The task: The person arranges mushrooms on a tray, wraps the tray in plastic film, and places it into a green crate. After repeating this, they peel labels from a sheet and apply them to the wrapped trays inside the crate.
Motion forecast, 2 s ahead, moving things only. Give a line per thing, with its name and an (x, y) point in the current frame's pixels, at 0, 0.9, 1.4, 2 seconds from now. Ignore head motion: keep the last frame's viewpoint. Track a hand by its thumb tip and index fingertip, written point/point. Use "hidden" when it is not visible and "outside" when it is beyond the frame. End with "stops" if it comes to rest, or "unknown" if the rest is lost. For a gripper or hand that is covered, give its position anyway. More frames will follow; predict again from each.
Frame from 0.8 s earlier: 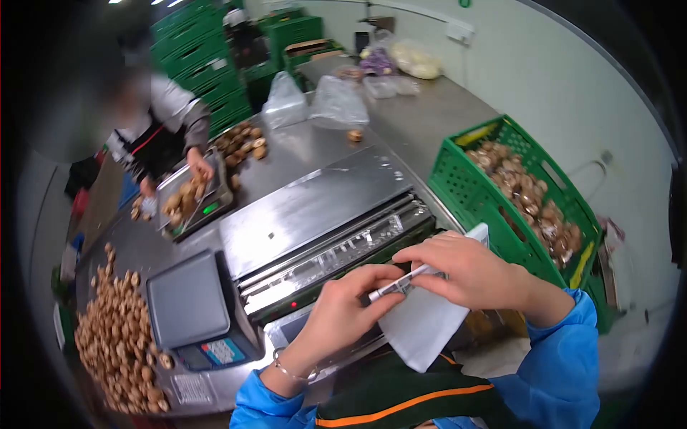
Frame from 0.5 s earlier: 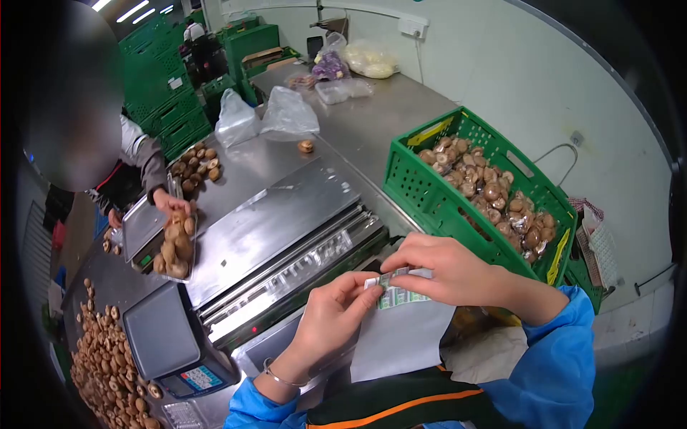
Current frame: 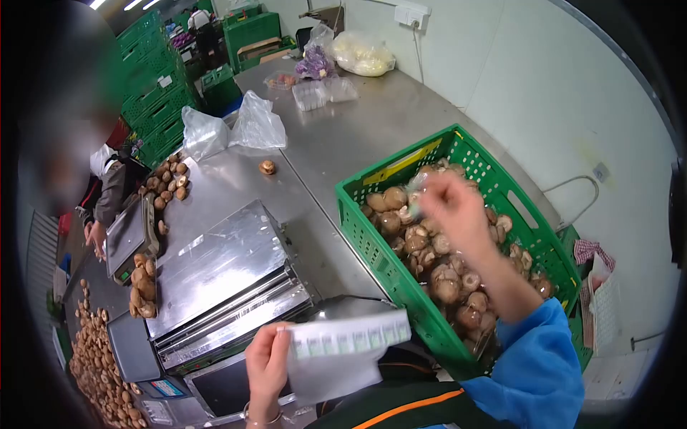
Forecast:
white sheet of labels: (341, 352) (373, 335) (349, 372) (324, 386)
small green and white label: (414, 204) (417, 183) stops
left hand: (284, 331)/(293, 331) (324, 331)/(298, 315) (295, 364)/(302, 359) (272, 368)/(270, 359)
right hand: (419, 200)/(422, 190) (419, 311)/(414, 265) (398, 340)/(388, 304) (385, 339)/(387, 350)

